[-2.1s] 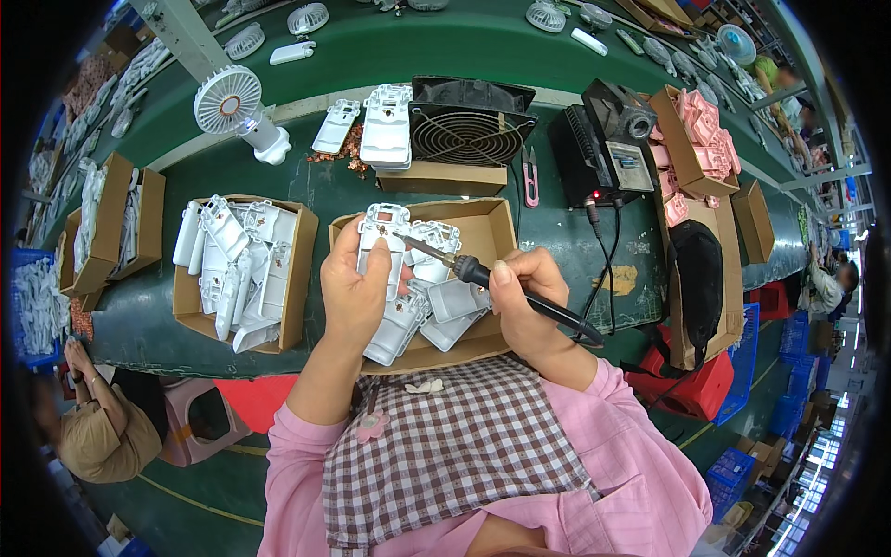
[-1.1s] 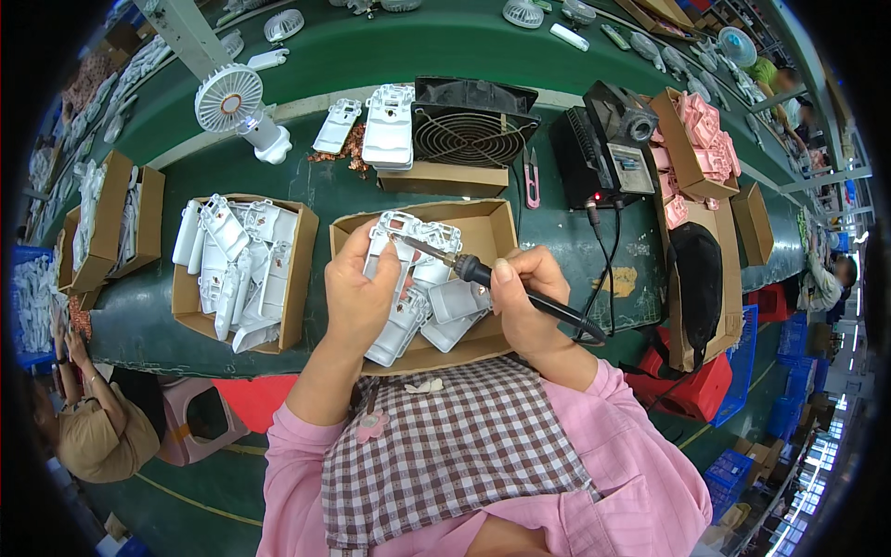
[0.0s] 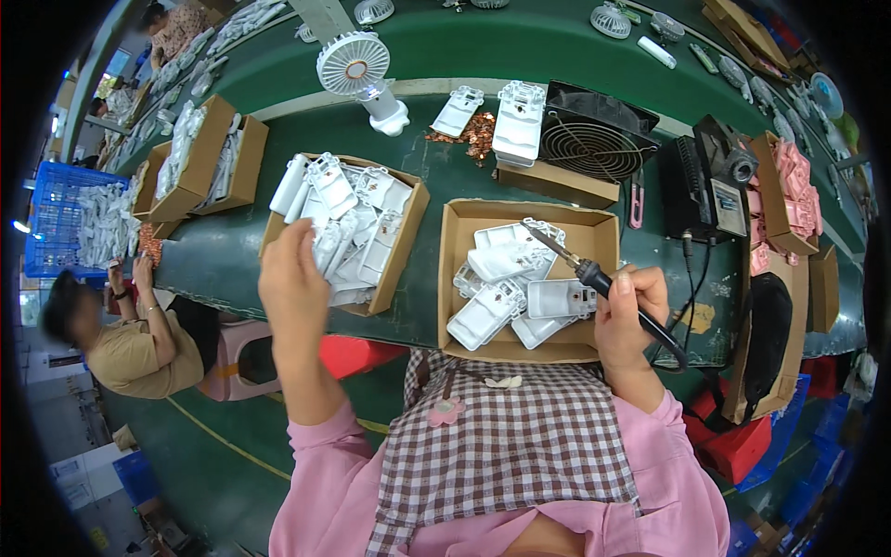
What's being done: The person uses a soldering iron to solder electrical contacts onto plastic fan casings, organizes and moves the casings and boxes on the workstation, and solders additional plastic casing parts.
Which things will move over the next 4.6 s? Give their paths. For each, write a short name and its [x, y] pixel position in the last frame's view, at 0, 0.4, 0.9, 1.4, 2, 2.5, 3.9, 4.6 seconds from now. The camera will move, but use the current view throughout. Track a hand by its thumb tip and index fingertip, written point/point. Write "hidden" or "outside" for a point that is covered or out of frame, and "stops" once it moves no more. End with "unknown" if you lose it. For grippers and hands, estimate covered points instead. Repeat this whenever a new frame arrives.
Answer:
stack of white plastic fan casings: hidden [339, 253] [356, 249] [272, 231] [331, 272] [342, 279] [351, 280] [374, 249]
left hand: [305, 240]/[305, 223] [340, 266]/[325, 244] [355, 275]/[347, 229] [274, 239]/[267, 215] [309, 291]/[321, 262] [352, 287]/[349, 257] [337, 307]/[348, 256] [393, 290]/[389, 220]
right hand: [619, 276]/[622, 288] [606, 272]/[613, 285] [604, 269]/[611, 282] [605, 266]/[610, 281] [606, 265]/[612, 280] [607, 264]/[613, 279] [609, 259]/[613, 274] [621, 264]/[625, 276]

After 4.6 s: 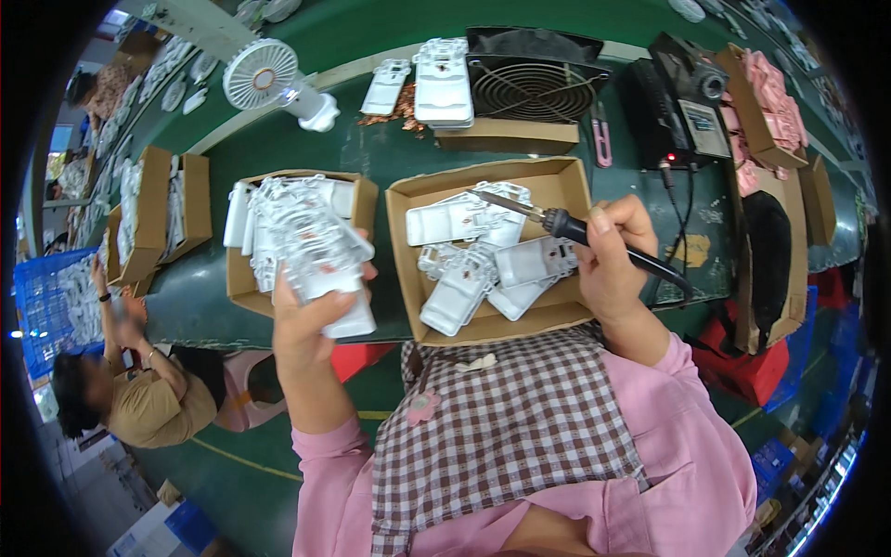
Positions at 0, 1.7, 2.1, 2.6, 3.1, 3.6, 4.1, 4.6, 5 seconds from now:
black soldering iron: [582, 231] [572, 249] [578, 247] [573, 249] [580, 248] [574, 258] [568, 255] stops
stack of white plastic fan casings: [322, 260] hidden [448, 201] [450, 202] [453, 202] [436, 193] [436, 195] [438, 196] [444, 196]
right hand: [595, 215]/[602, 228] [576, 239]/[582, 246] [584, 236]/[590, 244] [575, 239]/[581, 245] [591, 238]/[592, 245] [585, 251]/[580, 248] [572, 239]/[572, 250] stops

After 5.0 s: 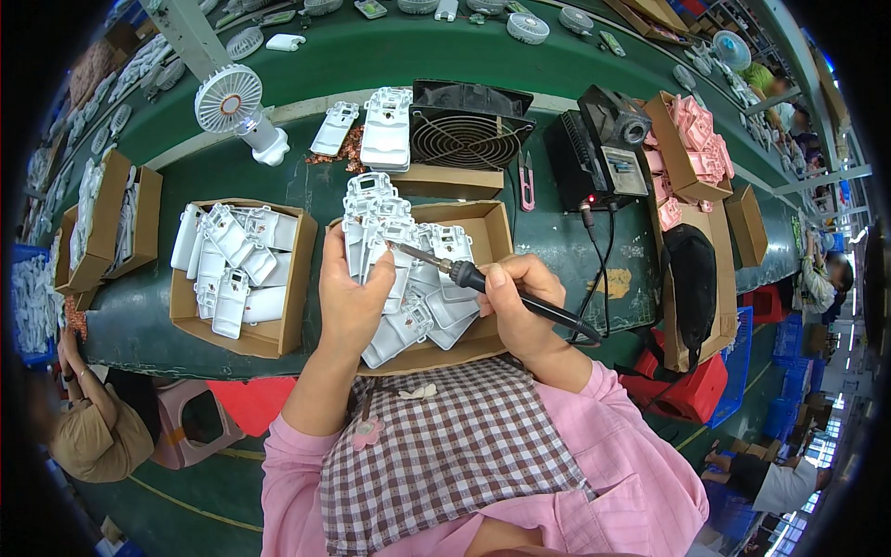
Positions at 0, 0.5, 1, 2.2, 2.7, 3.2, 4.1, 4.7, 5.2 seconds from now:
stack of white plastic fan casings: [377, 234] [377, 235] [354, 221] [376, 238] [380, 238] [384, 237] [382, 236] [387, 237] [391, 237]
left hand: [387, 257]/[368, 228] [388, 257]/[369, 228] [369, 237]/[354, 217] [383, 251]/[372, 228] unknown
right hand: [493, 270]/[490, 279] [492, 273]/[490, 280] [514, 277]/[506, 278] [496, 272]/[494, 274] [496, 271]/[492, 272] [511, 275]/[505, 277] [492, 273]/[491, 281] stops

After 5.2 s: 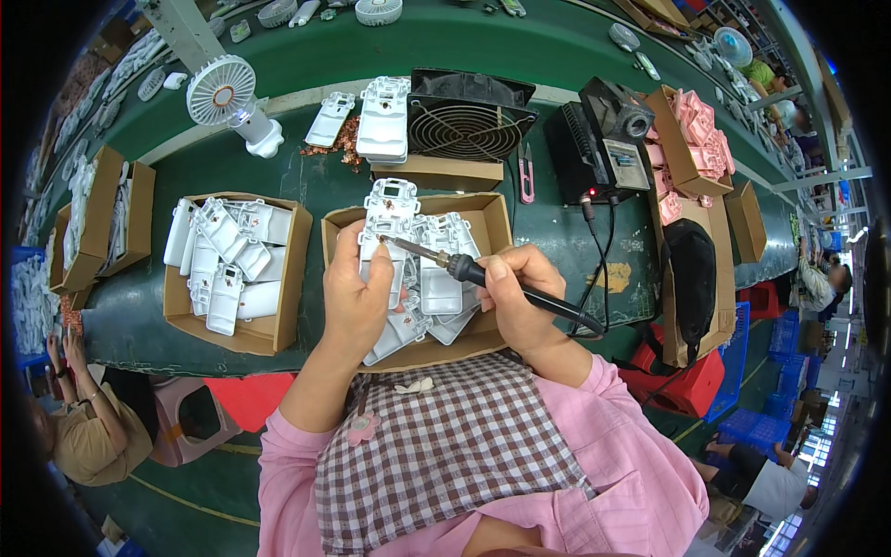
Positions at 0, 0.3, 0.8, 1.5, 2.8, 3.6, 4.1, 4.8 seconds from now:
stack of white plastic fan casings: [388, 230] [393, 230] [382, 230] [363, 237] [372, 248] [378, 250] [394, 317] [394, 317]
left hand: [383, 248]/[387, 227] [385, 249]/[388, 229] [382, 248]/[375, 222] [357, 241]/[359, 216] [376, 242]/[378, 232] [385, 244]/[386, 235] [360, 272]/[350, 253] [198, 244]/[179, 238]
right hand: [493, 264]/[491, 273] [490, 265]/[491, 274] [500, 264]/[496, 271] [514, 270]/[506, 273] [487, 270]/[486, 274] [485, 265]/[483, 270] [512, 263]/[504, 268] [498, 258]/[494, 266]

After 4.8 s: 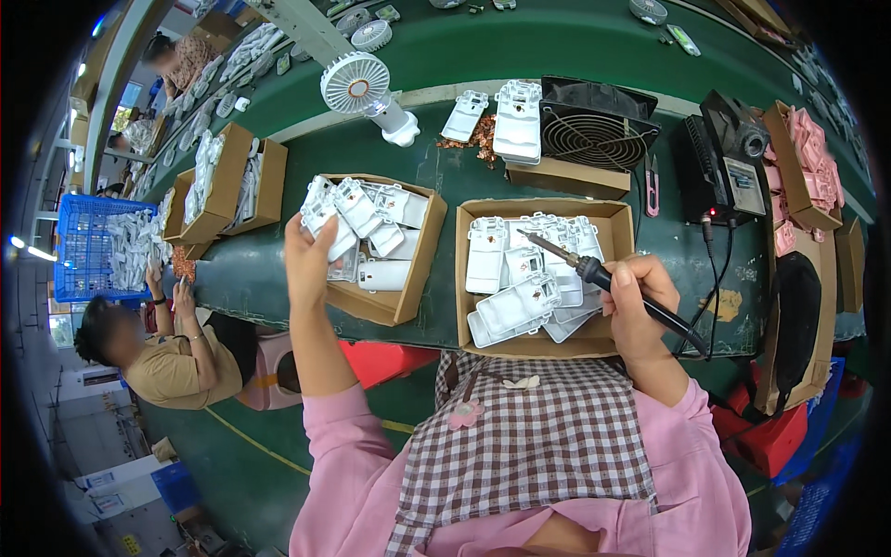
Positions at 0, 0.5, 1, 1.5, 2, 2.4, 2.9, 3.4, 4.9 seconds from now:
stack of white plastic fan casings: [326, 221] [355, 214] [371, 226] [392, 215] [341, 247] [346, 251] [335, 252] [364, 242] [388, 248]
left hand: [331, 218]/[311, 211] [362, 212]/[339, 194] [377, 226]/[354, 205] [404, 220]/[386, 208] [340, 255]/[332, 242] [342, 261]/[320, 245] [337, 254]/[355, 235] [367, 256]/[347, 232] [403, 275]/[396, 212]
right hand: [617, 267]/[612, 274] [613, 267]/[610, 274] [612, 263]/[609, 275] [609, 264]/[609, 272] [614, 264]/[611, 272] [615, 263]/[612, 271] [619, 260]/[616, 269] [624, 257]/[619, 268] [642, 258]/[631, 266]

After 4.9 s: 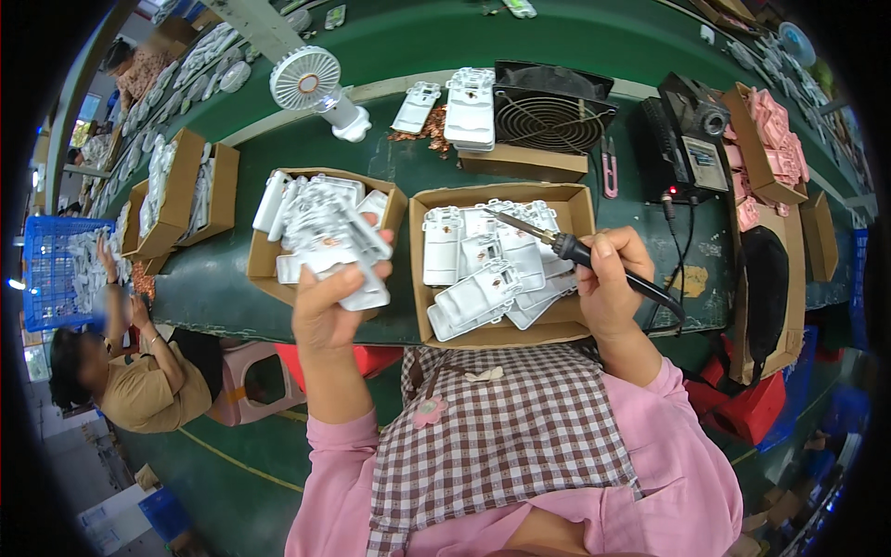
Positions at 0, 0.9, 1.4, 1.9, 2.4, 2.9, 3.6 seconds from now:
black soldering iron: [585, 255] [571, 264] [570, 262] [573, 263] [576, 263] [587, 269] [567, 270]
stack of white plastic fan casings: [338, 246] [453, 218] [453, 217] [460, 220] [461, 220] [436, 207] [439, 211]
left hand: [355, 273]/[346, 209] [482, 229]/[452, 195] [481, 231]/[450, 196] [485, 236]/[456, 197] [487, 239]/[457, 199] [460, 222]/[434, 186] [458, 221]/[417, 188]
right hand: [603, 238]/[591, 248] [582, 252]/[578, 260] [575, 251]/[573, 255] [580, 250]/[574, 255] [586, 251]/[580, 256] [602, 262]/[593, 260] [574, 259]/[568, 262]

